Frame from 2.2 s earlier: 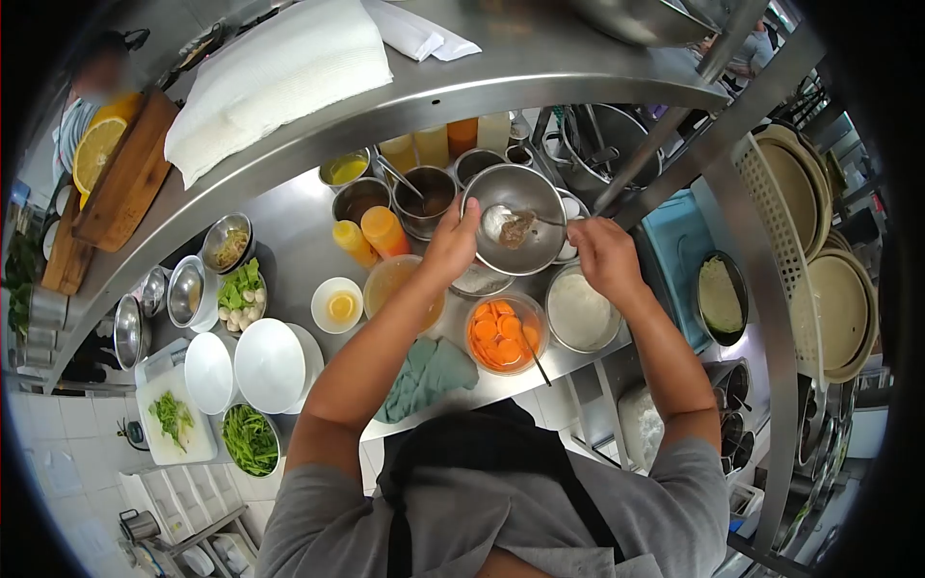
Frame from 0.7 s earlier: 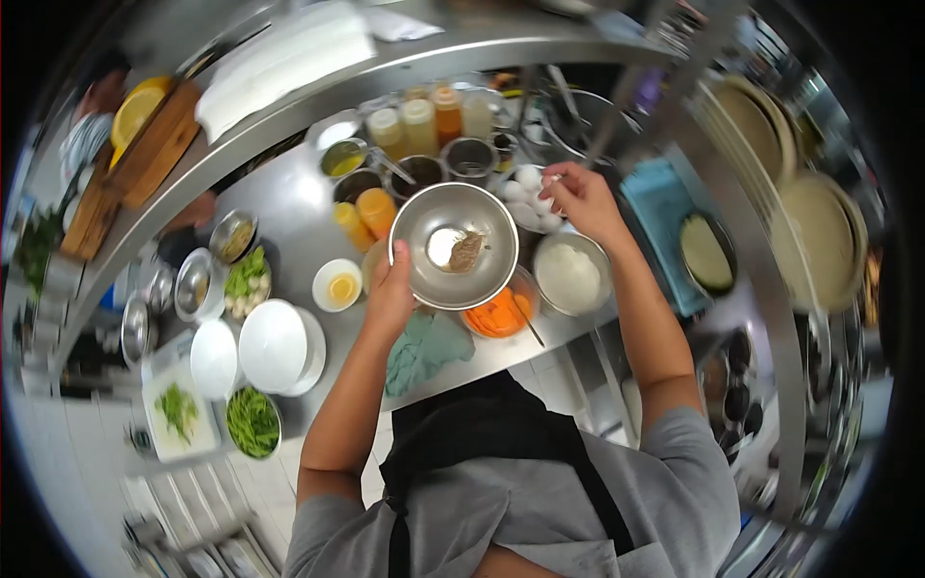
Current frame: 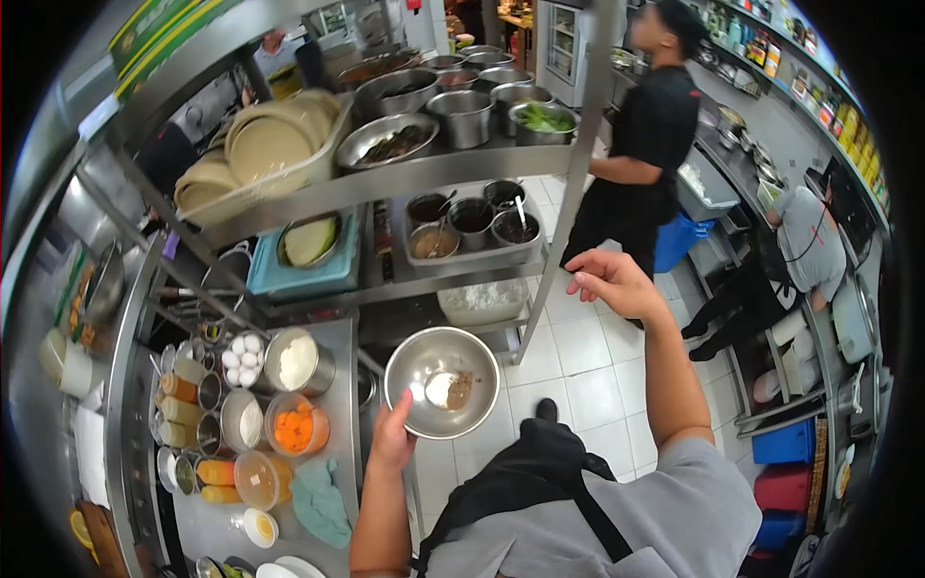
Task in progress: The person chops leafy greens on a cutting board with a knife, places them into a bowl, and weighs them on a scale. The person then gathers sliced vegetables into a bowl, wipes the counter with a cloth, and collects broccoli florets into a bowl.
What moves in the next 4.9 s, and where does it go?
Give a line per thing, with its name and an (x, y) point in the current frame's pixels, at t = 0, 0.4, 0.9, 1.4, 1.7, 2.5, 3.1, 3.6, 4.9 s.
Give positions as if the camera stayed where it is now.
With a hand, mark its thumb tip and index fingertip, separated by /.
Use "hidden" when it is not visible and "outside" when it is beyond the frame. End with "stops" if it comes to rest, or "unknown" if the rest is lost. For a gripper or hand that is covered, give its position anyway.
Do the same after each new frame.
steel mixing bowl with seasoning and vegetable strips: (441, 381) (598, 298) (614, 224) (579, 168) (582, 165) (581, 166) (577, 137) (565, 136) (574, 167)
left hand: (405, 387)/(419, 376) (577, 299)/(571, 293) (604, 221)/(593, 221) (578, 170)/(559, 176) (587, 168)/(569, 176) (583, 168)/(564, 177) (562, 134)/(556, 139) (553, 136)/(542, 143) (574, 174)/(558, 186)
right hand: (577, 273)/(568, 266) (674, 195)/(666, 190) (617, 103)/(610, 96) (539, 61)/(533, 58) (509, 89)/(501, 94) (515, 60)/(510, 58) (582, 112)/(574, 110) (571, 92)/(565, 95) (524, 104)/(513, 105)

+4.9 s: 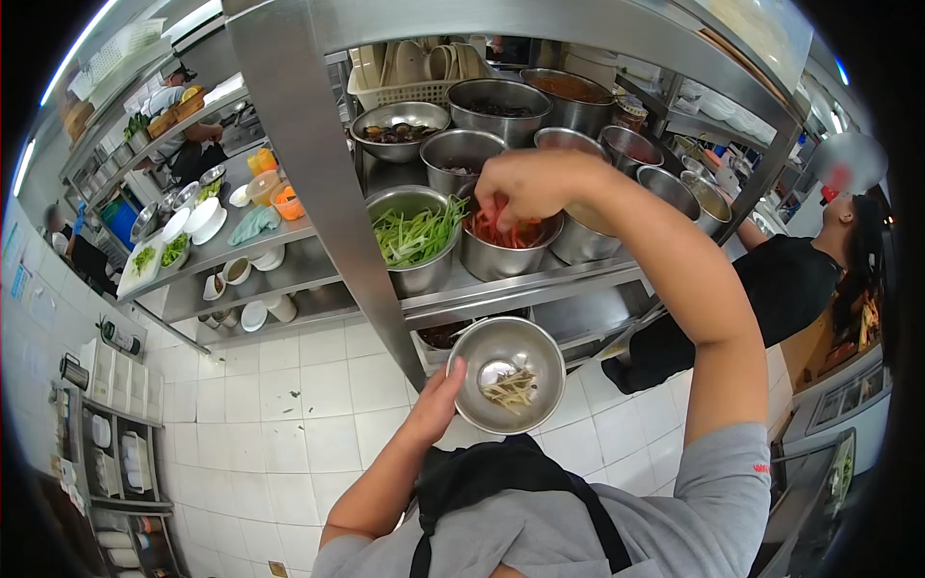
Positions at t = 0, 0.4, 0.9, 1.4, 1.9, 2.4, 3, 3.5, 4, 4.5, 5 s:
steel mixing bowl with seasoning and vegetable strips: (506, 374) (509, 371) (518, 362) (535, 355) (511, 366) (517, 363) (512, 379) (469, 416) (456, 411) (448, 404) (444, 408)
left hand: (456, 355)/(474, 352) (460, 349)/(476, 344) (467, 331)/(491, 327) (488, 320)/(510, 318) (460, 332)/(484, 329) (466, 324)/(494, 325) (469, 341)/(493, 352) (443, 392)/(451, 394) (427, 389)/(438, 392) (416, 384)/(428, 386) (414, 388)/(427, 388)
right hand: (503, 223)/(494, 210) (511, 196)/(509, 190) (547, 313)/(535, 295) (551, 311)/(538, 292) (500, 228)/(495, 226) (539, 273)/(535, 262) (547, 408)/(552, 394) (564, 389)/(567, 377) (664, 203)/(667, 203) (649, 210)/(648, 203) (640, 227)/(642, 209)

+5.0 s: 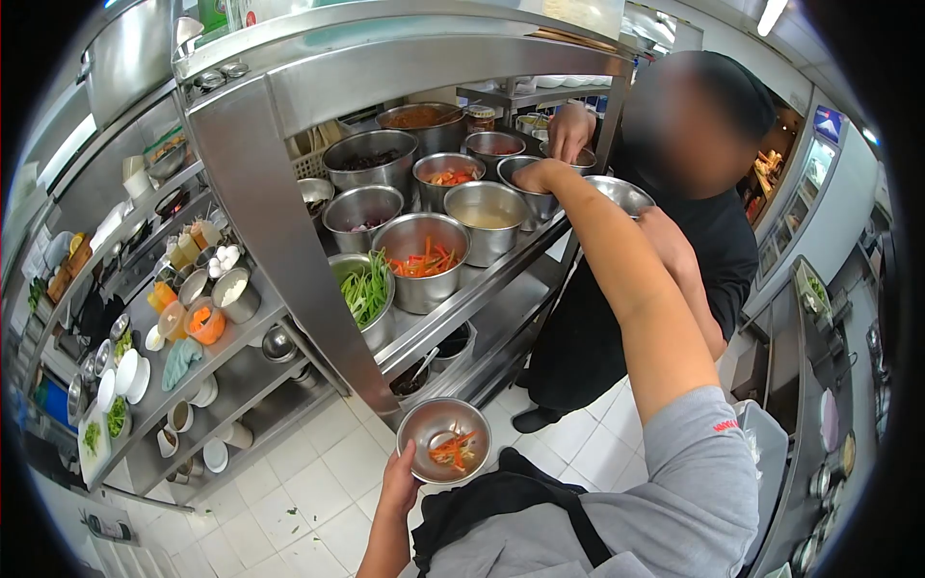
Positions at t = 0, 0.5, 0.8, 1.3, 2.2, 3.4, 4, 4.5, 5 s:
steel mixing bowl with seasoning and vegetable strips: (444, 441) (440, 443) (446, 448) (484, 439) (354, 554) (93, 422) (116, 424) stops
left hand: (409, 437)/(419, 433) (406, 442)/(415, 438) (409, 443)/(422, 442) (440, 435)/(450, 426) (308, 564)/(317, 545) (86, 435)/(95, 435) (98, 445)/(113, 443) (115, 448)/(120, 445) (119, 451)/(121, 445)
right hand: (528, 208)/(522, 193) (527, 200)/(522, 191) (525, 174)/(525, 172) (522, 394)/(519, 386) (377, 531)/(395, 529) (275, 424)/(283, 423) (220, 433)/(229, 434) (123, 417)/(132, 414) (133, 421)/(141, 419)

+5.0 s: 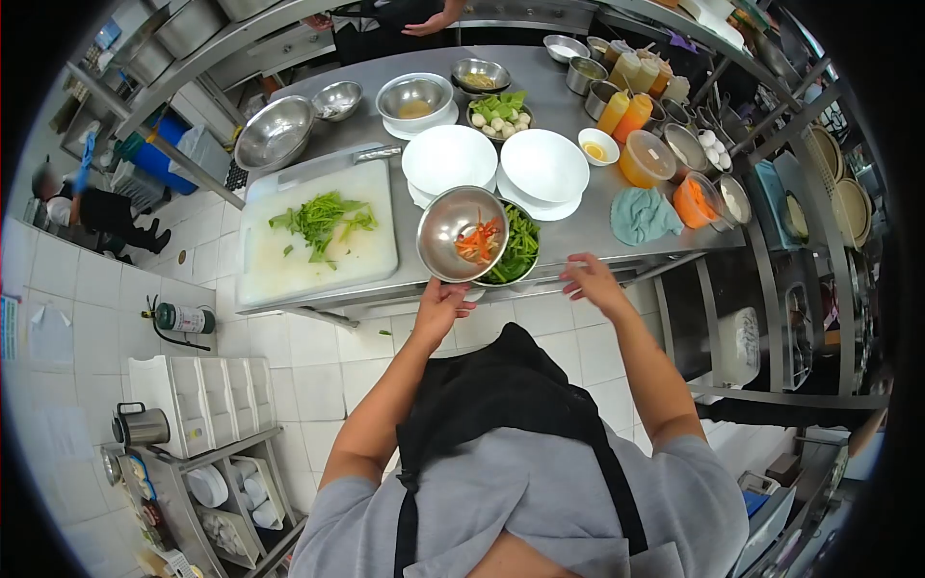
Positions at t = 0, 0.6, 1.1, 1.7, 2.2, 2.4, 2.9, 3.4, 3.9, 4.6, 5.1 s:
steel mixing bowl with seasoning and vegetable strips: (462, 234) (455, 222) (459, 217) (510, 225) (505, 224) (503, 225) (503, 218) (511, 218) stops
steel bowl of minced garlic nested in white dish: (415, 103) (415, 103) (415, 103) (415, 103) (415, 103) (415, 103) (415, 103) (415, 103) (420, 98) (414, 65) (412, 68)
left hand: (460, 288)/(458, 274) (471, 279)/(455, 260) (472, 276)/(459, 251) (454, 237)/(443, 225) (461, 199)/(467, 207) (459, 201)/(465, 209) (460, 194)/(459, 193) (409, 164)/(398, 147) (413, 130)/(423, 108) (422, 93)/(419, 73) (480, 83)/(484, 77)
right hand: (567, 264)/(567, 259) (633, 208)/(654, 201) (537, 219)/(529, 186) (567, 245)/(556, 221) (546, 194)/(534, 185) (541, 197)/(531, 189) (541, 191)/(537, 182) (608, 234)/(602, 231) (617, 294)/(614, 293) (610, 363)/(610, 362) (611, 366)/(611, 365)

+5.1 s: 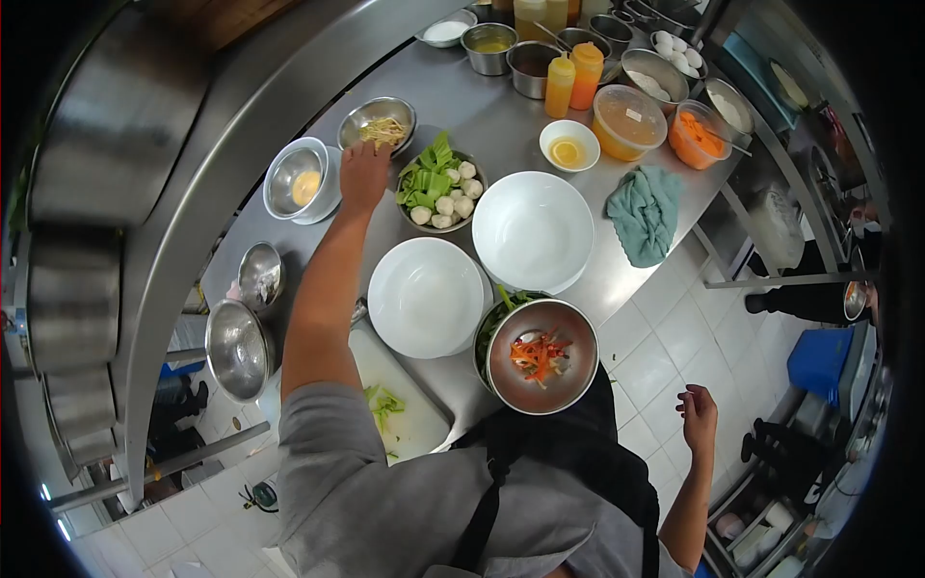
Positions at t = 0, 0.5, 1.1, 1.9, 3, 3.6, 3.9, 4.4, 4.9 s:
steel mixing bowl with seasoning and vegetable strips: (541, 355) (541, 355) (541, 355) (541, 355) (524, 330) (490, 284) stops
teal cloth: (645, 212) (645, 212) (645, 212) (645, 212) (645, 212) (644, 210) (637, 193) (577, 304) (540, 503)
steel bowl of chopped green stalks: (496, 321) (496, 321) (496, 321) (496, 321) (474, 313) (470, 299) stops
white bowl on a white plate: (426, 298) (426, 298) (426, 298) (409, 273) (382, 249) stops
large white bowl on a white plate: (533, 231) (533, 231) (533, 231) (503, 202) (473, 170) stops
small steel bowl of ginger strips: (379, 127) (360, 105) stops
left hand: (386, 157)/(385, 146) (381, 133)/(372, 123) (381, 298)/(372, 301) (413, 317)/(400, 308) (466, 340)/(477, 323) (456, 388)/(462, 369) (515, 465)/(513, 456) (520, 512)/(523, 507) (520, 518)/(527, 502)
right hand: (687, 392)/(686, 385) (681, 397)/(681, 392) (636, 289)/(628, 280) (548, 211)/(544, 226) (572, 283)/(545, 298) (626, 232)/(629, 209) (617, 217)/(631, 187) (576, 337)/(577, 326) (531, 515)/(524, 515)

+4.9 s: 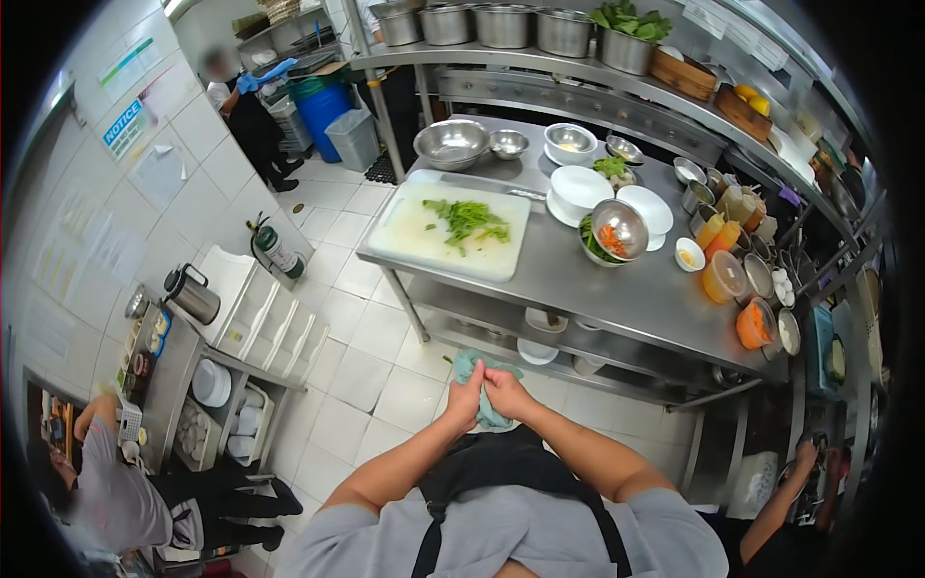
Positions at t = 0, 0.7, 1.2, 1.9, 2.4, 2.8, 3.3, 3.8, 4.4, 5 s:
teal cloth: (484, 387) (408, 434) (666, 287) (679, 300) (672, 302) (672, 302) (672, 302) (672, 302) (672, 302) hidden
white paper order ticket: (704, 19) (704, 19) (704, 19) (704, 19) (704, 19) (713, 9) outside outside hidden hidden
left hand: (477, 361)/(486, 367) (374, 422)/(420, 433) (332, 472)/(335, 478) (392, 445)/(390, 450) (400, 433)/(401, 436) (411, 432)/(411, 434) (409, 431)/(409, 435) (405, 434)/(406, 437) (383, 459)/(386, 471) (387, 548)/(392, 551)
right hand: (478, 377)/(469, 377) (423, 435)/(418, 411) (661, 293)/(681, 277) (654, 297)/(670, 289) (678, 238)/(684, 244) (738, 21)/(724, 17) outside outside (565, 7)/(548, 5) (329, 418)/(325, 410)

